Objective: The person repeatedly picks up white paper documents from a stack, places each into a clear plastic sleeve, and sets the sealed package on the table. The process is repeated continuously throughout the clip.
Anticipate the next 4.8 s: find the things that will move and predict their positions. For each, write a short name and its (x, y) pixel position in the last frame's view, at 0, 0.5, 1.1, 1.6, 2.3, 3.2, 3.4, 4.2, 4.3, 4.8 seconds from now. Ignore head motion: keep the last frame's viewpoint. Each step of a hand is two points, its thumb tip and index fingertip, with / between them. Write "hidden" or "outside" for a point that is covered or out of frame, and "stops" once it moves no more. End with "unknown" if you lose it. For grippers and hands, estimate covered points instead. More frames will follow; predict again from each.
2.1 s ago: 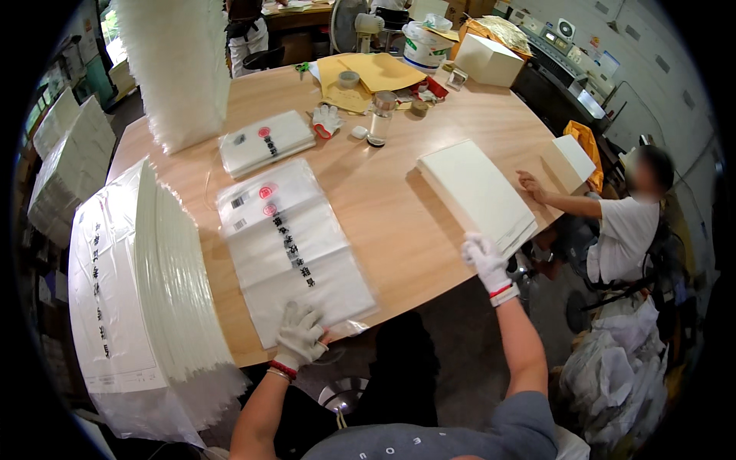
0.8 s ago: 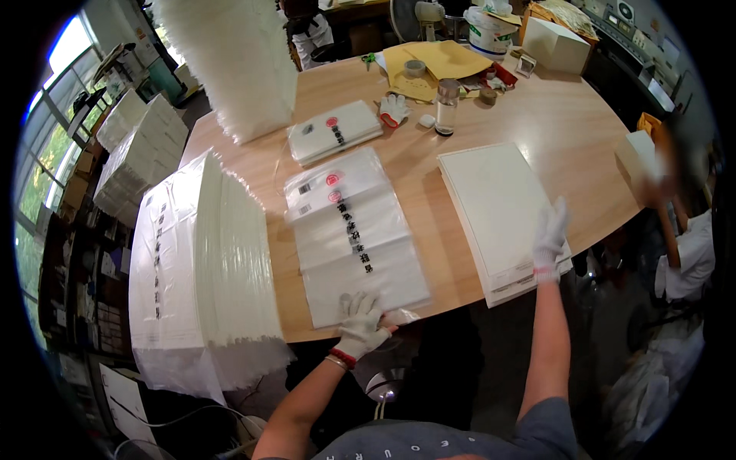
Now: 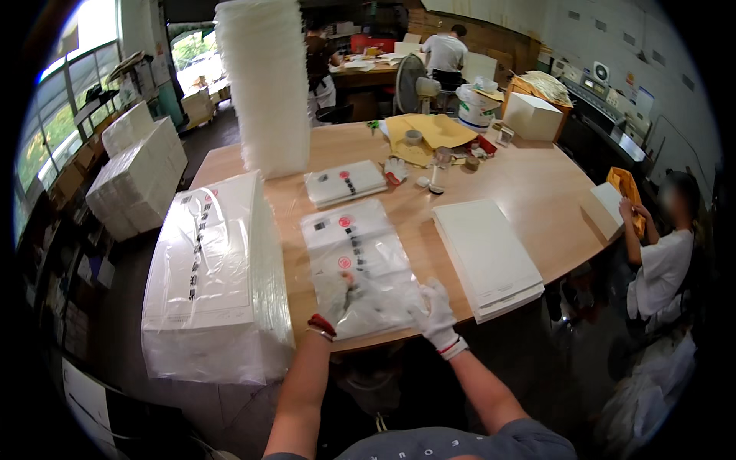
clear printed plastic sleeve: (361, 276) (358, 281) (363, 285) (363, 285) (387, 281) (383, 314) (382, 334) (395, 354) (373, 332) (205, 249)
white paper document: (488, 251) (488, 251) (492, 255) (464, 331) (416, 324) (388, 356) (385, 360) (395, 353) (373, 329) (205, 247)
left hand: (349, 276)/(353, 271) (376, 306)/(368, 277) (451, 343)/(455, 334) (445, 373)/(439, 346) (450, 347)/(453, 332) (341, 376)/(337, 371) (346, 405)/(340, 399) (388, 424)/(389, 420) (361, 430)/(355, 427) (153, 350)/(154, 346)
right hand: (412, 307)/(416, 297) (402, 342)/(396, 335) (493, 289)/(498, 289) (483, 341)/(471, 337) (440, 348)/(435, 342) (434, 362)/(443, 360) (439, 385)/(449, 385) (442, 390)/(429, 384) (413, 383)/(401, 368) (260, 347)/(259, 353)

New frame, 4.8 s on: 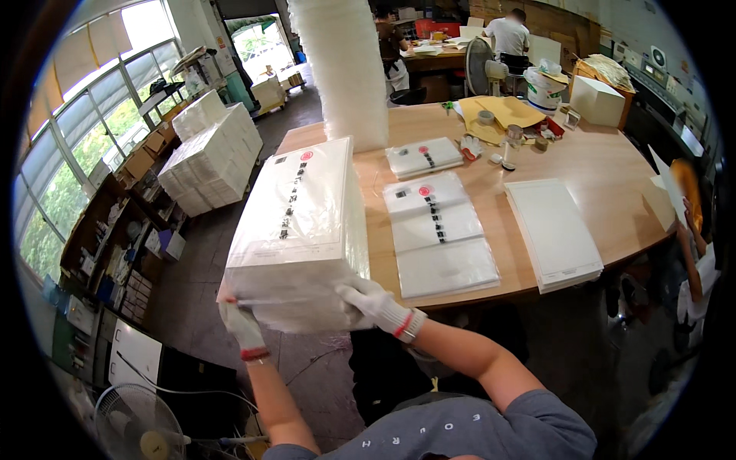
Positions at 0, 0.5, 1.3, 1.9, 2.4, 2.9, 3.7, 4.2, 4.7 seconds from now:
clear printed plastic sleeve: (438, 230) (438, 230) (433, 220) (433, 218) (456, 226) (456, 226) (449, 231) (442, 243) (450, 300)
white paper document: (553, 230) (553, 230) (553, 230) (553, 230) (552, 229) (526, 291) (490, 299) (457, 307) (452, 319)
left hand: (230, 300)/(232, 297) (434, 309)/(434, 302) (418, 238)/(420, 239) (454, 235)/(448, 217) (463, 285)/(465, 270) (503, 318)/(505, 307) (497, 287)/(499, 270) (424, 292)/(425, 278) (405, 373)/(405, 357)
right hand: (341, 291)/(338, 298) (465, 347)/(458, 350) (465, 261)/(467, 257) (445, 275)/(443, 270) (545, 277)/(554, 259) (548, 311)/(546, 304) (508, 313)/(508, 302) (494, 286)/(506, 262) (493, 374)/(500, 346)

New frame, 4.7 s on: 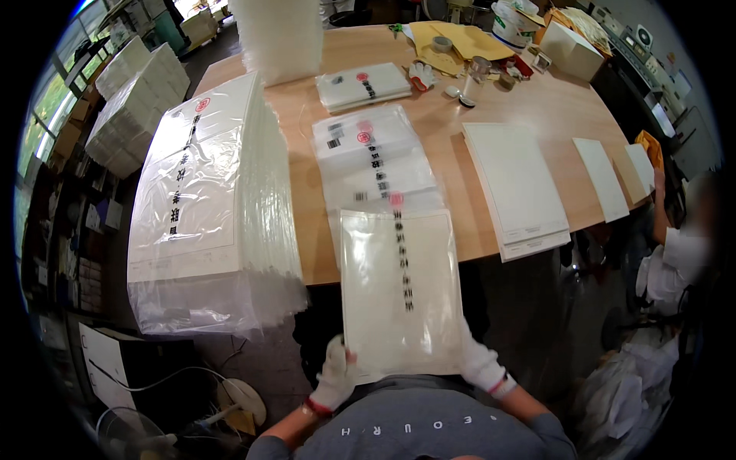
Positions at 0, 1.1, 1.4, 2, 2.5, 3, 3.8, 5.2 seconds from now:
clear printed plastic sleeve: (398, 276) (176, 208) (187, 178) stops
white paper document: (400, 294) (176, 204) (187, 175) stops
clear printed plastic sleeve: (375, 184) (375, 184) (375, 184) (375, 184) (376, 183) (379, 199) (388, 197) (392, 213)
white paper document: (515, 182) (515, 182) (515, 182) (515, 182) (515, 182) (515, 182) (520, 198) (405, 271)
left hand: (352, 357)/(350, 340) (111, 286)/(112, 280) (215, 320)/(224, 317) (394, 226)/(388, 221) (352, 186)/(357, 185) (406, 188)/(394, 158) (477, 280)/(479, 271) (430, 276)/(436, 248)
right hand: (449, 352)/(457, 320) (235, 301)/(231, 303) (326, 301)/(319, 295) (439, 295)/(432, 291) (417, 222)/(425, 216) (392, 235)/(390, 227) (507, 240)/(511, 244) (454, 262)/(467, 249)

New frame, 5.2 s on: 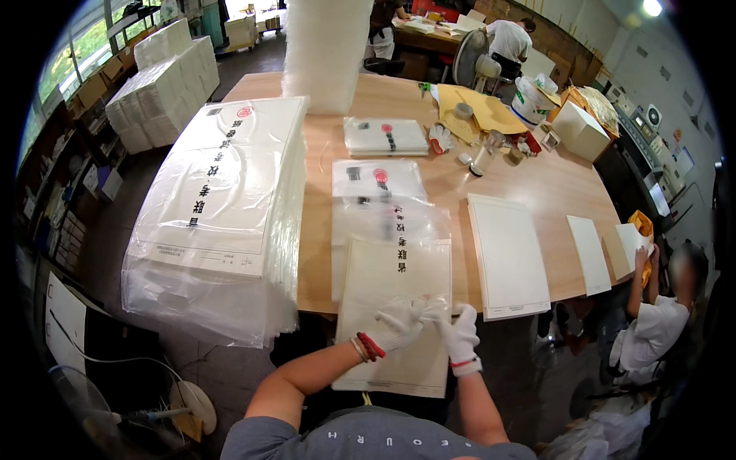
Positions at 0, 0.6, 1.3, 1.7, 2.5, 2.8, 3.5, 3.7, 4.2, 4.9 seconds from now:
clear printed plastic sleeve: (393, 260) (388, 286) (376, 340) (332, 265) (222, 177) stops
white paper document: (394, 315) (387, 332) (377, 335) (332, 257) (223, 175) stops
clear printed plastic sleeve: hidden hidden (394, 246) (394, 246) (394, 246) (394, 246) (394, 251) (390, 252) (394, 262) (394, 262)
white paper document: (508, 254) (508, 254) (508, 254) (508, 254) (508, 254) (508, 254) (508, 254) (508, 254) (508, 254) (464, 322)
left hand: (418, 323)/(428, 298) (337, 341)/(333, 327) (333, 405)/(334, 404) (275, 405)/(282, 411) (353, 335)/(354, 328) (396, 274)/(388, 270) (398, 232)/(400, 229) (410, 235)/(408, 217) (387, 286)/(389, 265) (440, 361)/(431, 338)
right hand: (441, 314)/(456, 304) (431, 353)/(445, 322) (448, 405)/(444, 393) (393, 341)/(377, 328) (401, 350)/(394, 351) (410, 351)/(402, 349) (402, 282)/(409, 266) (382, 278)/(382, 265) (486, 319)/(501, 297) (501, 341)/(494, 334)

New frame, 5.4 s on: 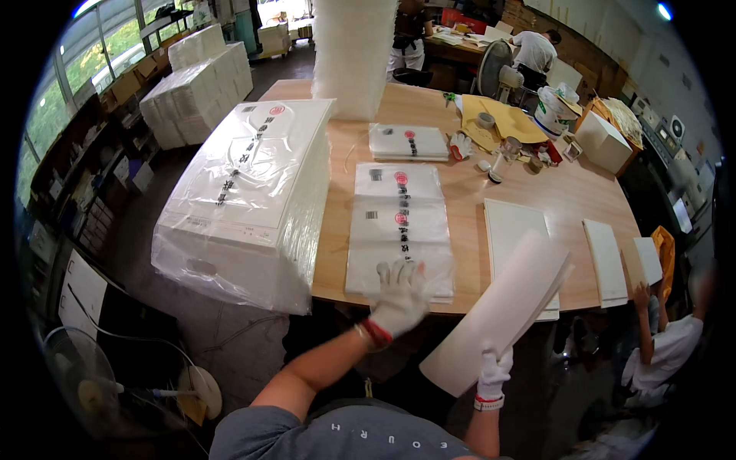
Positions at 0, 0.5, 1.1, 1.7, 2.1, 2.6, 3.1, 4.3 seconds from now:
clear printed plastic sleeve: (400, 251) (423, 248) (409, 244) (396, 330) (393, 327) (243, 159) (250, 161) (250, 161)
white paper document: (497, 315) (439, 301) (398, 319) (396, 328) (394, 322) (244, 153) (250, 159) (250, 159)
left hand: (432, 300)/(429, 274) (466, 313)/(474, 301) (359, 287)/(358, 269) (334, 398)/(327, 396) (363, 386)/(366, 384) (162, 221)/(162, 220) (329, 331)/(330, 326) (412, 232)/(411, 231)
right hand: (487, 345)/(495, 333) (449, 315)/(454, 303) (448, 305)/(462, 279) (425, 410)/(428, 394) (458, 388)/(453, 382) (306, 270)/(294, 259) (393, 343)/(388, 338) (420, 265)/(429, 252)

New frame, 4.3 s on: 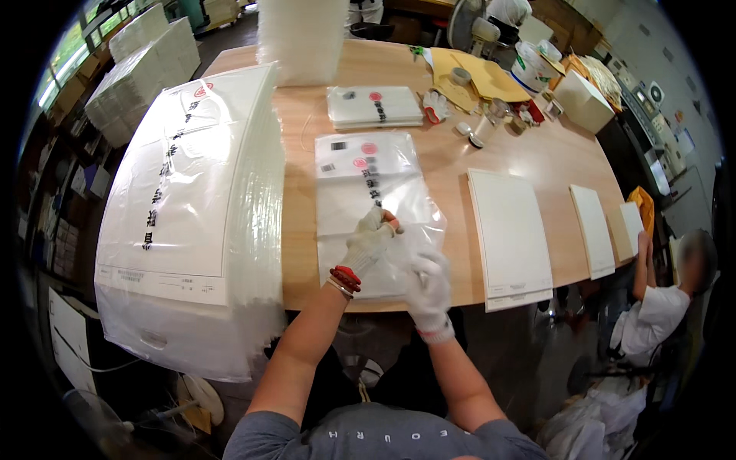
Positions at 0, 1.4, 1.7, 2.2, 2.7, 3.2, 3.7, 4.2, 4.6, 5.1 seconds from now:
clear printed plastic sleeve: (379, 221) (380, 238) (380, 238) (373, 237) (379, 220) (386, 253) (385, 307) (395, 326) (389, 303) (181, 163)
white paper document: (509, 233) (452, 298) (450, 286) (467, 280) (382, 283) (385, 320) (382, 324) (395, 306) (384, 272) (181, 158)
left hand: (390, 220)/(389, 219) (430, 337)/(429, 323) (439, 365)/(439, 335) (405, 230)/(404, 210) (393, 278)/(401, 262) (336, 299)/(325, 277) (333, 370)/(330, 362) (333, 404)/(335, 404) (362, 417)/(363, 424) (112, 288)/(107, 285)
right hand: (405, 263)/(415, 248) (506, 326)/(502, 317) (446, 321)/(447, 309) (473, 346)/(480, 331) (434, 264)/(454, 248) (438, 298)/(458, 272) (434, 368)/(451, 344) (449, 403)/(456, 384) (418, 359)/(402, 341) (234, 325)/(223, 321)

